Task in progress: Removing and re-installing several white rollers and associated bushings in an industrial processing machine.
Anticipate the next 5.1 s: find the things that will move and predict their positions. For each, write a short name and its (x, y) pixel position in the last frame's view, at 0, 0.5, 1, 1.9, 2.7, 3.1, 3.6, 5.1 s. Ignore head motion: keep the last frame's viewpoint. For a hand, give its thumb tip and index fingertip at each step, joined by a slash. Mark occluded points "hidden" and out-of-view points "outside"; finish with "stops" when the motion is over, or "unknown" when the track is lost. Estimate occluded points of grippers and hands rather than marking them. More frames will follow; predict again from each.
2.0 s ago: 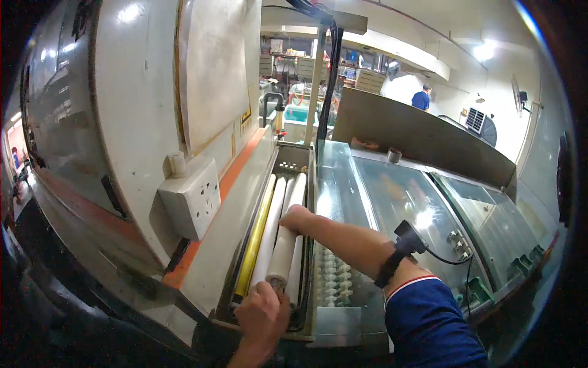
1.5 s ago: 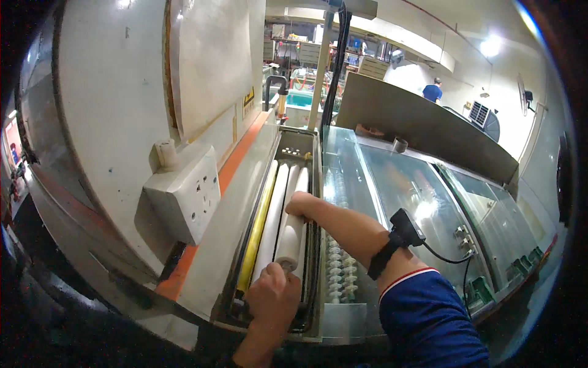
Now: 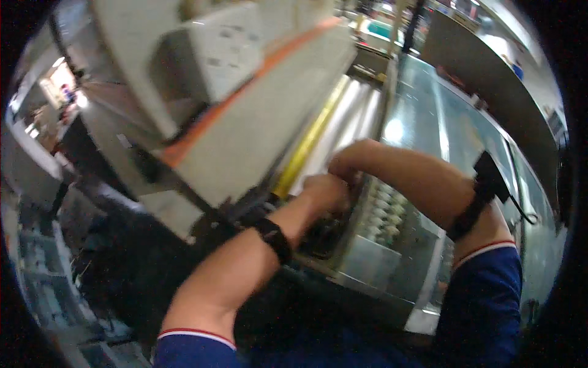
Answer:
gray bushing bar: hidden hidden hidden (512, 253) (483, 184) (365, 151) (333, 173) (321, 206)
left hand: (339, 211)/(336, 202) (340, 212)/(340, 206) (336, 215)/(337, 210) (375, 169)/(364, 169) (458, 155)/(465, 126) (339, 149)/(348, 137) (308, 167)/(315, 162) (307, 192)/(306, 194)
right hand: (354, 188)/(346, 186) (355, 189)/(348, 189) (333, 176)/(324, 170) (517, 253)/(518, 255) (497, 193)/(492, 185) (385, 157)/(384, 148) (352, 184)/(357, 174) (340, 207)/(350, 200)

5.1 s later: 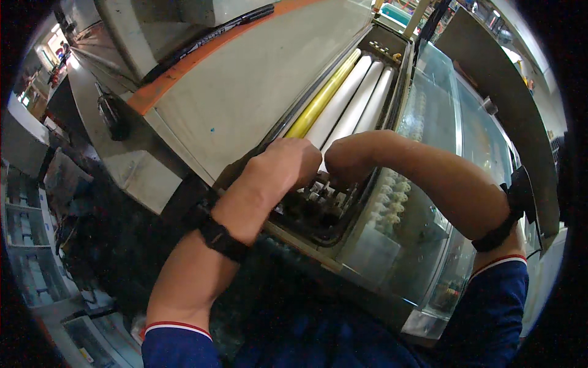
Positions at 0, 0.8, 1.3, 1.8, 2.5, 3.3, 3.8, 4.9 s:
right hand: (340, 185)/(351, 178) (338, 187)/(348, 186) (341, 195)/(345, 192) (340, 196)/(342, 195) (331, 197)/(325, 198) (340, 199)/(327, 198) (330, 197)/(329, 198) (340, 204)/(346, 191)

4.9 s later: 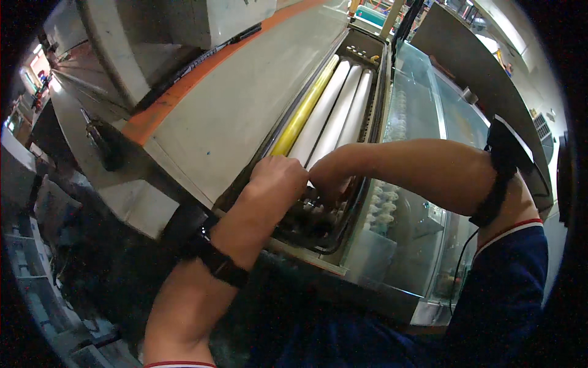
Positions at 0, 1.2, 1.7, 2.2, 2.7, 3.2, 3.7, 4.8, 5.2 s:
gray bushing bar: (309, 193) (308, 191) (306, 191) (307, 198) (305, 196) (297, 200) stops
left hand: (291, 184)/(290, 184) (292, 181)/(293, 181) (294, 179)/(293, 180) (293, 206)/(293, 199) (288, 192)/(294, 185) (249, 201)/(263, 182) (248, 208)/(259, 197) (256, 213)/(264, 207) (255, 213)/(263, 207)
right hand: (333, 210)/(338, 197) (330, 209)/(335, 200) (326, 204)/(333, 200) (335, 211)/(326, 207) (315, 207)/(304, 207) (315, 211)/(317, 208) (278, 192)/(297, 185) (313, 201)/(330, 192) (325, 208)/(329, 204)

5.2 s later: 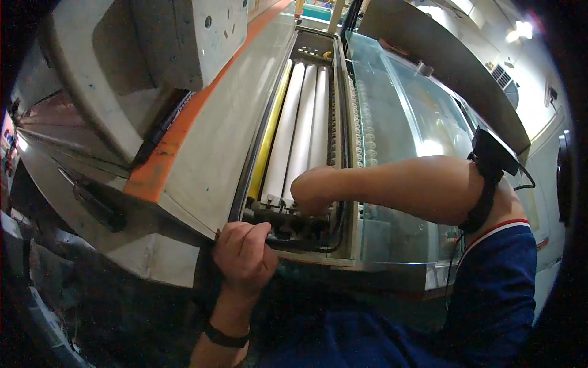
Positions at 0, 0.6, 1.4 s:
left hand: (258, 234)/(265, 227) (256, 238)/(264, 228) (263, 213)/(251, 192)
right hand: (317, 211)/(318, 206) (351, 149)/(353, 137) (525, 222)/(523, 227)

